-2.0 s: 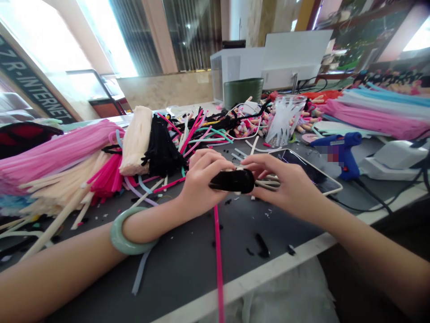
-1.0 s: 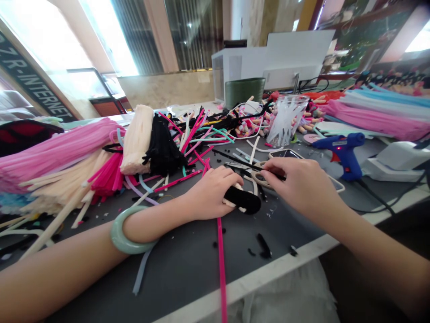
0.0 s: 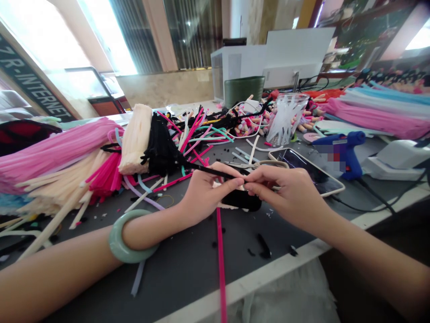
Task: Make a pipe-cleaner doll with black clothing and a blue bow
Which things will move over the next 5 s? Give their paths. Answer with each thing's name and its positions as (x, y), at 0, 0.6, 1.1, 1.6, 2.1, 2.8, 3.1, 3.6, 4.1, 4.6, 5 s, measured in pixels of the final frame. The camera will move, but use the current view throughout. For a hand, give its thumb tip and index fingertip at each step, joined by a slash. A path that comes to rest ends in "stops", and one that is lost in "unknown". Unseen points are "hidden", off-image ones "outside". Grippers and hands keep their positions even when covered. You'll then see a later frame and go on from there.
black pipe cleaner: (228, 176) (242, 155) (250, 147) (247, 157) (254, 161) (245, 174) (249, 163) (246, 147) (250, 146) stops
left hand: (243, 179)/(242, 179) (209, 150)/(207, 157) (207, 146)/(211, 158) (213, 149)/(208, 142) (235, 171)/(231, 171) (237, 180)/(235, 181) (232, 172)/(229, 177) (227, 166)/(221, 174) stops
right hand: (249, 185)/(246, 189) (270, 161)/(268, 164) (274, 158)/(270, 159) (272, 160)/(267, 161) (273, 158)/(269, 158) (258, 175)/(252, 170) (273, 157)/(267, 158) (296, 136)/(286, 136) (268, 158)/(278, 164) (267, 167)/(264, 167) (264, 173)/(258, 172)

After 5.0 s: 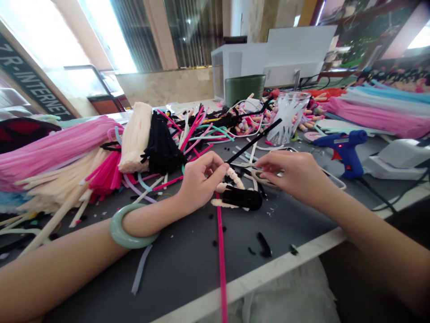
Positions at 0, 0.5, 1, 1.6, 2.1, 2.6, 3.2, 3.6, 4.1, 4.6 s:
black pipe cleaner: (252, 144) (256, 147) (257, 150) (257, 155) (257, 160) (268, 165) (278, 162) (264, 164) (268, 165) (265, 170)
left hand: (227, 165)/(222, 173) (230, 169)/(225, 176) (231, 171)/(225, 178) (232, 173)/(227, 180) (232, 175)/(231, 176) (227, 170)/(233, 168) (237, 177)/(242, 173) (233, 172)/(235, 171) (230, 170)/(232, 166) (229, 171)/(233, 165)
right hand: (265, 172)/(259, 171) (267, 165)/(263, 164) (267, 162)/(264, 163) (266, 161)/(262, 146) (274, 153)/(274, 149) (258, 175)/(257, 170) (254, 179)/(252, 177) (266, 158)/(265, 159) (260, 166)/(256, 159) (257, 171)/(250, 163)

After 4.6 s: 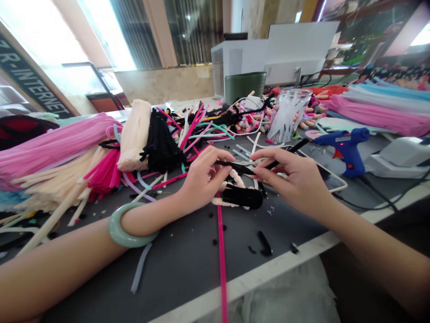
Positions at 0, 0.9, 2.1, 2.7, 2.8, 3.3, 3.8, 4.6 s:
black pipe cleaner: (266, 168) (255, 174) (256, 167) (253, 165) (254, 164) (243, 178) (256, 185) (240, 186)
left hand: (230, 169)/(233, 163) (241, 182)/(241, 174) (238, 177)/(236, 173) (236, 175)/(235, 172) (236, 175)/(235, 172) (238, 181)/(238, 175) (247, 205)/(249, 200) (235, 219)/(253, 227)
right hand: (257, 169)/(250, 161) (252, 176)/(245, 169) (256, 170)/(249, 166) (269, 154)/(271, 146) (275, 150)/(274, 144) (264, 164)/(259, 159) (254, 184)/(248, 159) (252, 188)/(231, 173)

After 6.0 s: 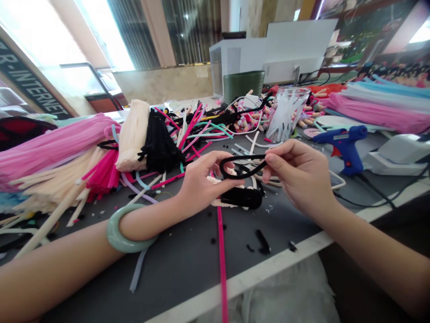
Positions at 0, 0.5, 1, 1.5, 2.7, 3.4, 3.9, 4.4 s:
left hand: (241, 184)/(234, 159) (243, 184)/(239, 160) (239, 177)/(238, 163) (238, 174)/(234, 159) (230, 162)/(232, 164) (230, 163)/(232, 172) (230, 167)/(234, 169) (224, 155)/(223, 164)
right hand: (265, 156)/(271, 158) (264, 155)/(270, 158) (264, 155)/(270, 157) (262, 155)/(268, 158) (263, 155)/(269, 159) (261, 156)/(268, 159) (260, 158)/(266, 155) (253, 164)/(254, 163)

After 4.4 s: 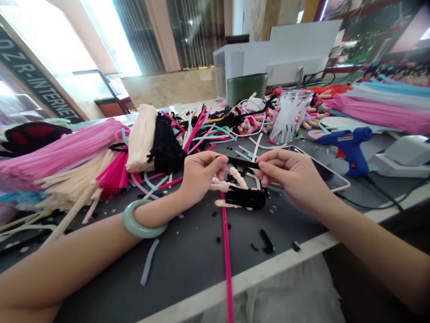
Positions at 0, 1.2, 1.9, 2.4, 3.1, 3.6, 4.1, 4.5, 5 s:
black pipe cleaner: (242, 163) (243, 166) (257, 181) (259, 178) (259, 185) (258, 188) (258, 193) (257, 190) (253, 186)
left hand: (229, 157)/(228, 165) (237, 163)/(240, 163) (250, 179)/(251, 192) (249, 181)/(244, 185) (254, 187)/(249, 184) (253, 184)/(249, 186) (263, 197)/(250, 198) (260, 199)/(251, 191) (251, 186)/(247, 184)
right hand: (257, 165)/(258, 165) (261, 165)/(263, 175) (256, 179)/(249, 176) (256, 173)/(257, 174) (255, 183)/(256, 183) (253, 189)/(255, 187) (250, 185)/(253, 188) (254, 180)/(255, 182) (250, 187)/(251, 182)

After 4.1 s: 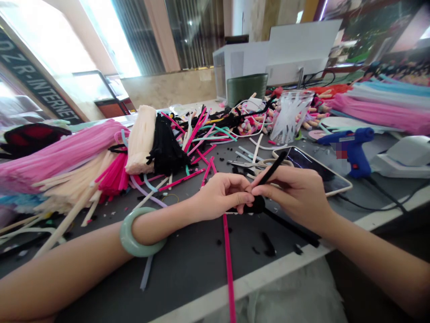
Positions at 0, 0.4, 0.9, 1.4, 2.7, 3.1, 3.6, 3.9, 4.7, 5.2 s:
black pipe cleaner: (259, 196) (259, 193) (254, 189) (254, 193) (246, 190) (244, 192) (243, 187) (243, 190) (245, 187) (246, 177)
left hand: (264, 200)/(251, 200) (262, 201)/(252, 193) (252, 188)/(248, 186) (254, 195)/(249, 194) (248, 187)/(246, 189) (248, 185)/(246, 189) (246, 180)/(244, 185) (247, 179)/(244, 186) (247, 178)/(243, 185) (246, 175)/(245, 180)
right hand: (251, 187)/(254, 190) (255, 182)/(257, 184) (251, 189)/(252, 184) (253, 188)/(250, 193) (252, 193)/(252, 191) (253, 195)/(250, 197) (253, 191)/(251, 190) (251, 195)/(247, 192) (251, 188)/(249, 189) (255, 177)/(252, 179)

